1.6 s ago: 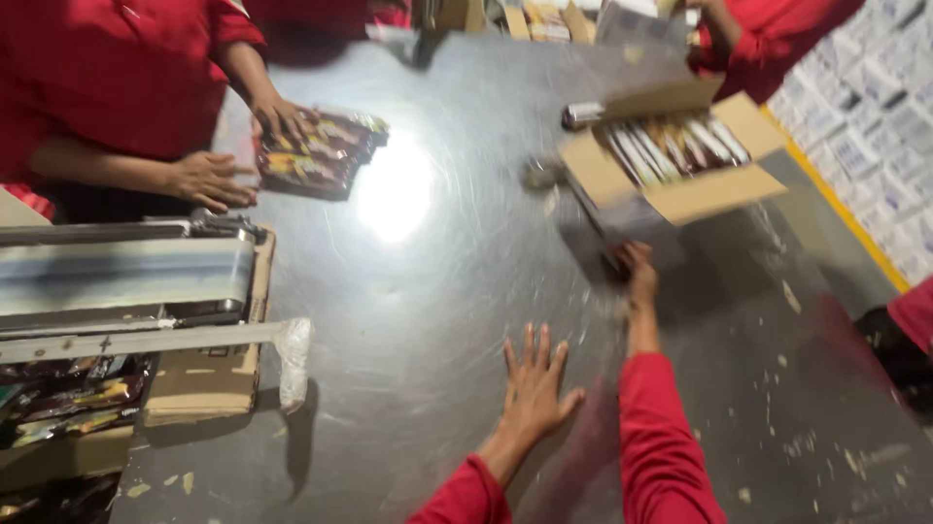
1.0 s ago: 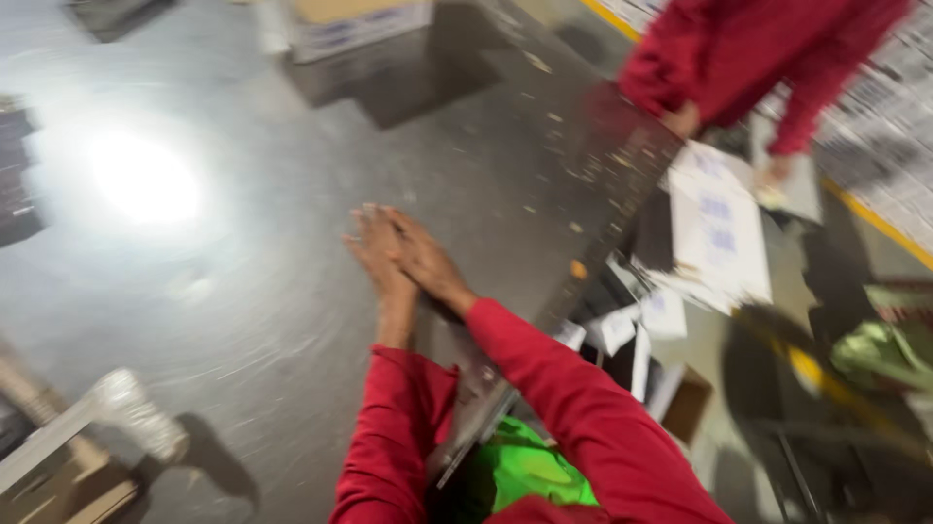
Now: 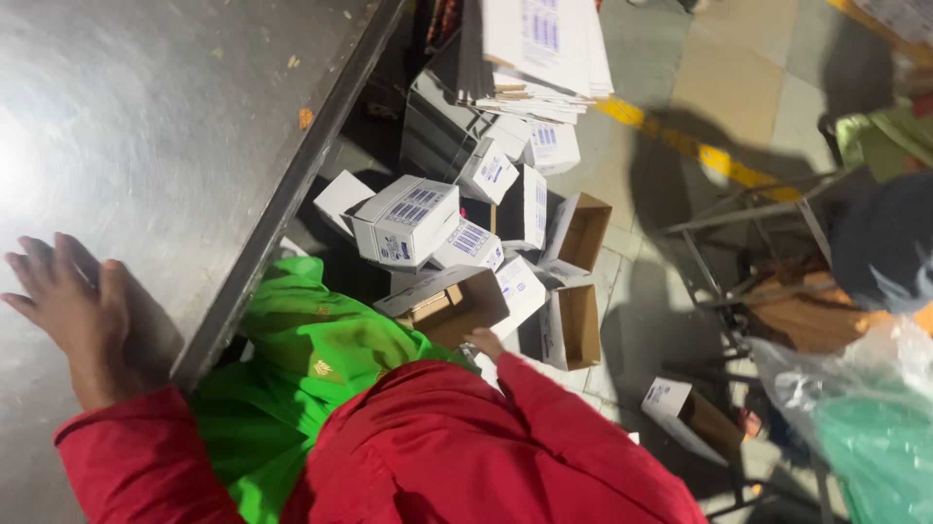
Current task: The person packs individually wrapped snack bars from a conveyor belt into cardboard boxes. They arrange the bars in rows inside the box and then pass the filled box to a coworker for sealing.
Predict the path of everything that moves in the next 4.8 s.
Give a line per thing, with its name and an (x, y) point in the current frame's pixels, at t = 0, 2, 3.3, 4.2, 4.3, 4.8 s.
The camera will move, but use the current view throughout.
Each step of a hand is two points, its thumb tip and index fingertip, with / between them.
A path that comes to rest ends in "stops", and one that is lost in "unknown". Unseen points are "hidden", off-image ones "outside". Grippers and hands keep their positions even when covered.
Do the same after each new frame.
white cardboard box with brown interior: (459, 309) (412, 144) (87, 336) (1, 343) outside (49, 339)
left hand: (116, 271)/(69, 245) (242, 253)/(226, 251) (67, 468)/(56, 471) outside outside outside
right hand: (455, 325)/(461, 333) (373, 219)/(376, 201) (193, 196)/(179, 161) (58, 71)/(56, 101) outside (71, 181)/(51, 152)

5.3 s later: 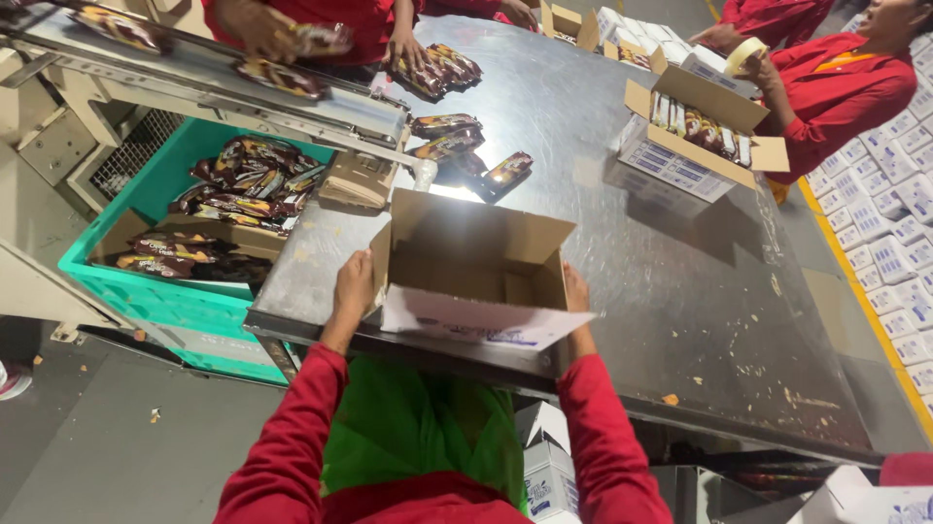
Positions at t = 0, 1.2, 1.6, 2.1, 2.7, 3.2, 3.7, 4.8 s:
white cardboard box with brown interior: (474, 277) (477, 276) (479, 271) (446, 279) (376, 242) stops
left hand: (367, 250)/(370, 261) (420, 208)/(418, 192) (427, 202)/(417, 184) (417, 343)/(409, 338) (433, 436)/(441, 398) (520, 387)/(528, 334) (506, 380)/(507, 345) (510, 373)/(508, 344)
right hand: (567, 259)/(553, 260) (465, 366)/(472, 322) (465, 326)/(473, 300) (454, 341)/(458, 337) (522, 314)/(547, 292) (508, 326)/(533, 305) (514, 337)/(535, 312) (519, 333)/(538, 310)

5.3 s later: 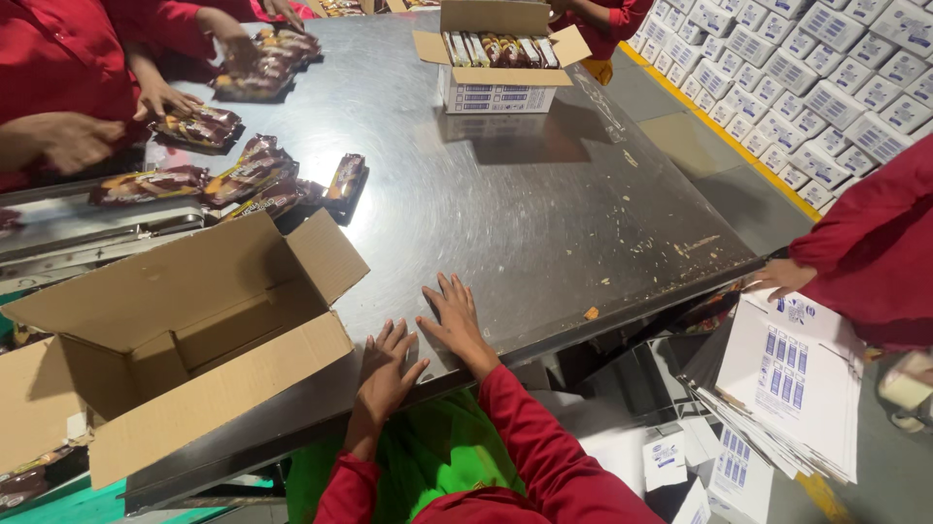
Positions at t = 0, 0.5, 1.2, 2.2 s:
white cardboard box with brown interior: (192, 335) (192, 335) (192, 335) (64, 363)
left hand: (427, 362)/(413, 333) (425, 362)/(412, 334) (308, 380)/(283, 331) (180, 360)/(142, 369)

